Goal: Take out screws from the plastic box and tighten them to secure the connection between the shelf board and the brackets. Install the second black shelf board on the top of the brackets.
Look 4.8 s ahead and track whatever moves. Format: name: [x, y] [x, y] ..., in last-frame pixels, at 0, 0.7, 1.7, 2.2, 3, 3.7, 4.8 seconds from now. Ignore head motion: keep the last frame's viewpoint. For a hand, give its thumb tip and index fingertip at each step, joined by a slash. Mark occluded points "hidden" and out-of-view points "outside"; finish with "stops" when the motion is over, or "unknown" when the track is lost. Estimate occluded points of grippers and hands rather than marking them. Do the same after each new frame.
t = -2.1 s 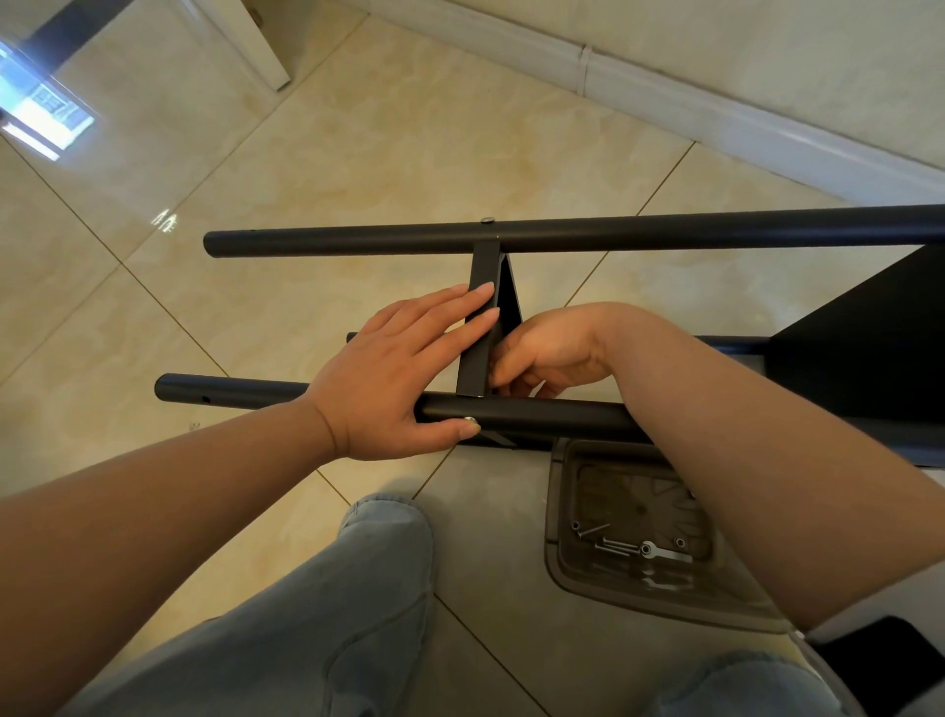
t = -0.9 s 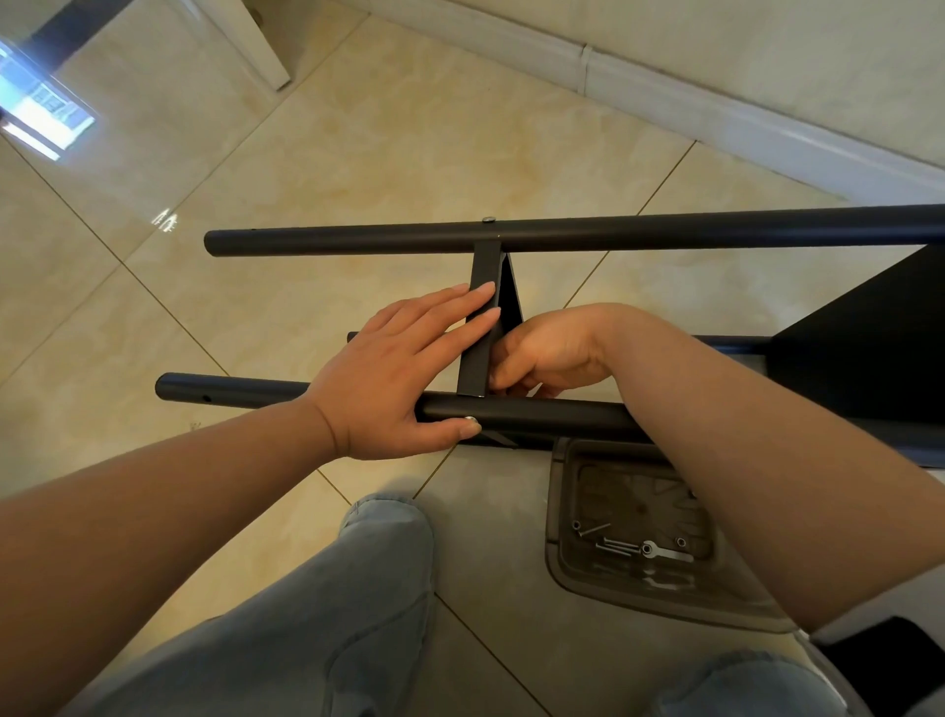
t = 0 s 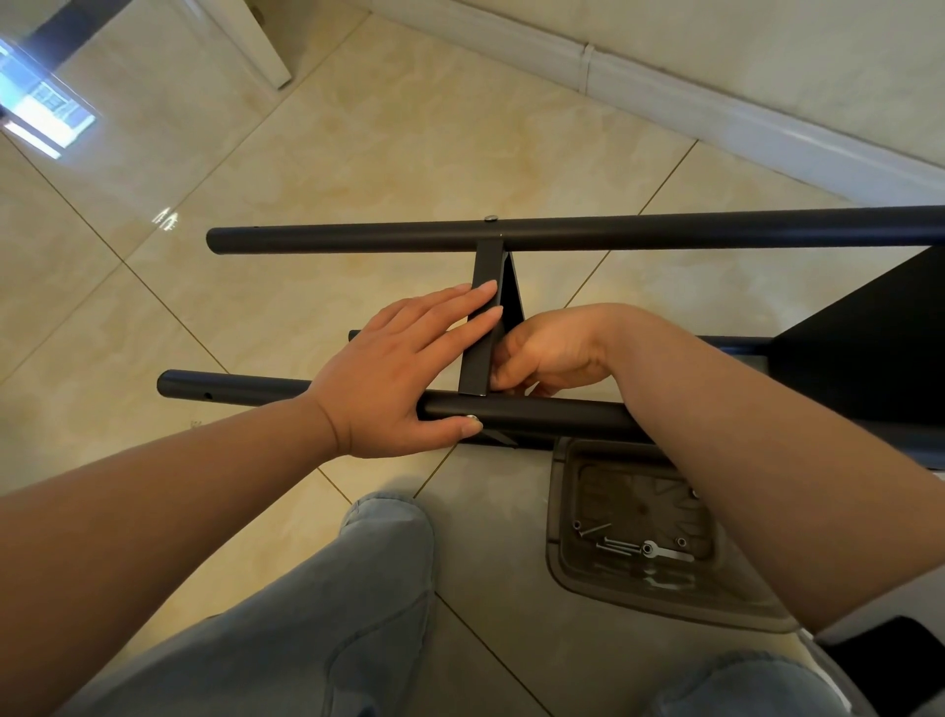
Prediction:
black metal rack frame: [506, 327] [506, 327] [506, 327] [536, 344] [526, 330] [480, 53] [626, 89]
left hand: [487, 411]/[497, 300] [489, 412]/[498, 300] [490, 410]/[498, 298] [492, 386]/[498, 299] [438, 360]/[461, 383] [405, 122]/[376, 120] [520, 191]/[490, 179]
right hand: [487, 390]/[472, 396] [488, 388]/[472, 395] [489, 389]/[471, 397] [552, 235]/[553, 239] [564, 221]/[555, 203] outside [757, 211]/[774, 210]

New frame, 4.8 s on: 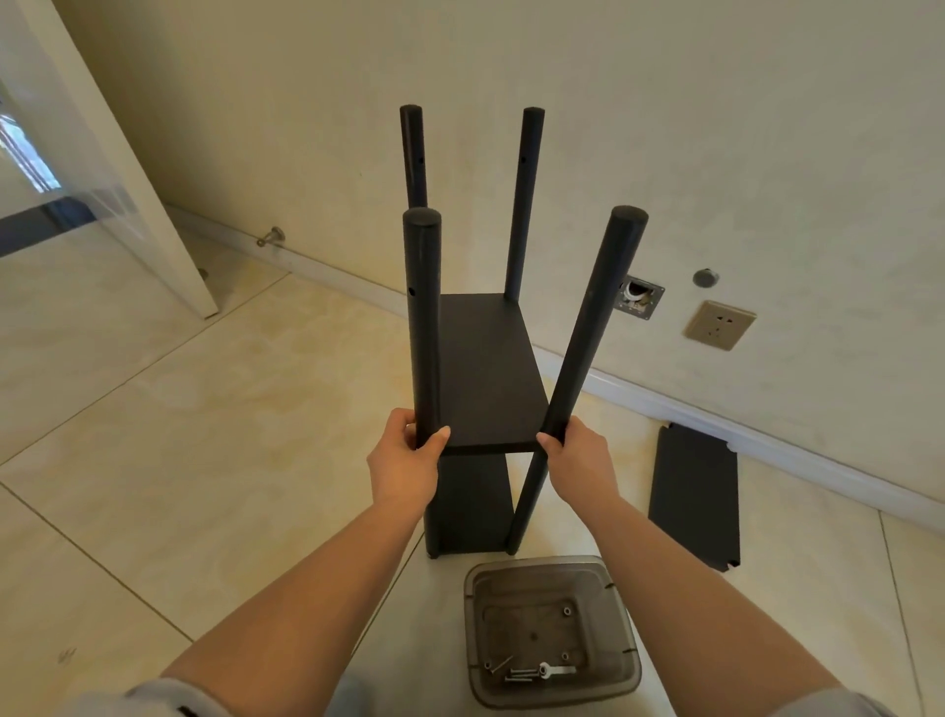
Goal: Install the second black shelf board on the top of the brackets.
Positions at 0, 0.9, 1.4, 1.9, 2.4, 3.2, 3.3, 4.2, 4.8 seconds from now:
black metal rack frame: [481, 375] [517, 396] stops
black shelf board with notched corners: [695, 494] [695, 494] [695, 494] [695, 494] [694, 492] [698, 483] [706, 469] [822, 160] [506, 112]
left hand: [443, 425]/[427, 418] [520, 491]/[488, 479] [654, 498]/[631, 457] [670, 509]/[649, 476] [659, 523]/[644, 507] [685, 514]/[671, 482] [693, 509]/[679, 474] [831, 249]/[763, 131] [472, 186]/[404, 132]
right hand: [541, 430]/[549, 427] [548, 460]/[553, 459] [662, 494]/[675, 485] [696, 516]/[716, 509] [708, 533]/[731, 521] [737, 532]/[723, 531] [752, 522]/[736, 523] outside/[929, 232] [620, 156]/[615, 143]

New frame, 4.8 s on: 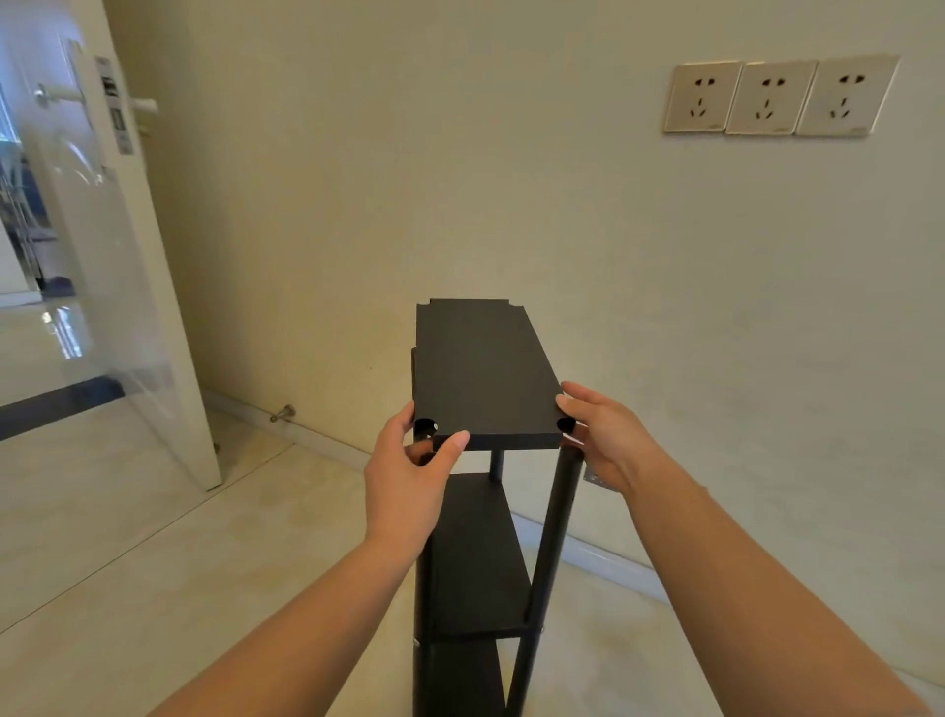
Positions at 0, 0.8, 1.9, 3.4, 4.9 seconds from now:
black metal rack frame: [472, 554] [472, 554] [472, 554] [472, 554] [522, 599]
black shelf board with notched corners: [484, 370] [553, 412] [546, 395] [548, 436] [549, 437]
left hand: [463, 430]/[421, 394] [520, 466]/[485, 432] [550, 471]/[495, 432] [524, 510]/[490, 468] [588, 530]/[594, 463]
right hand: [557, 401]/[556, 387] [626, 453]/[609, 436] [634, 432]/[616, 413] [626, 478]/[614, 478] [627, 480]/[607, 501]

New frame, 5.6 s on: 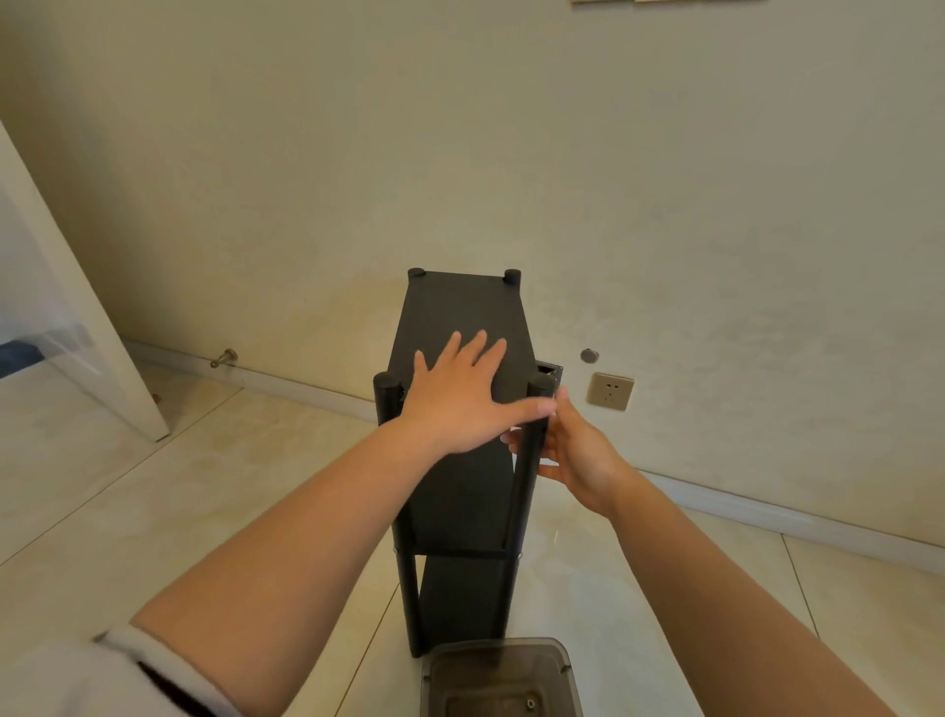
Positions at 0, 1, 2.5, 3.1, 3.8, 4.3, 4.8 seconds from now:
black metal rack frame: [465, 491] [467, 487] [588, 495] [555, 502] [551, 509] [564, 503] [573, 502]
black shelf board with notched corners: [462, 334] [467, 332] [599, 354] [597, 364] [596, 395] stops
left hand: [548, 399]/[501, 333] [504, 375]/[476, 346] [545, 397]/[511, 337] [494, 430]/[477, 416] [492, 456]/[480, 437] [487, 387]/[472, 399] [476, 363]/[467, 389]
right hand: [556, 388]/[509, 413] [514, 444]/[523, 441] [696, 462]/[712, 467] [564, 424]/[564, 424] [514, 453]/[500, 376] [736, 426]/[761, 425] [765, 377]/[718, 407]

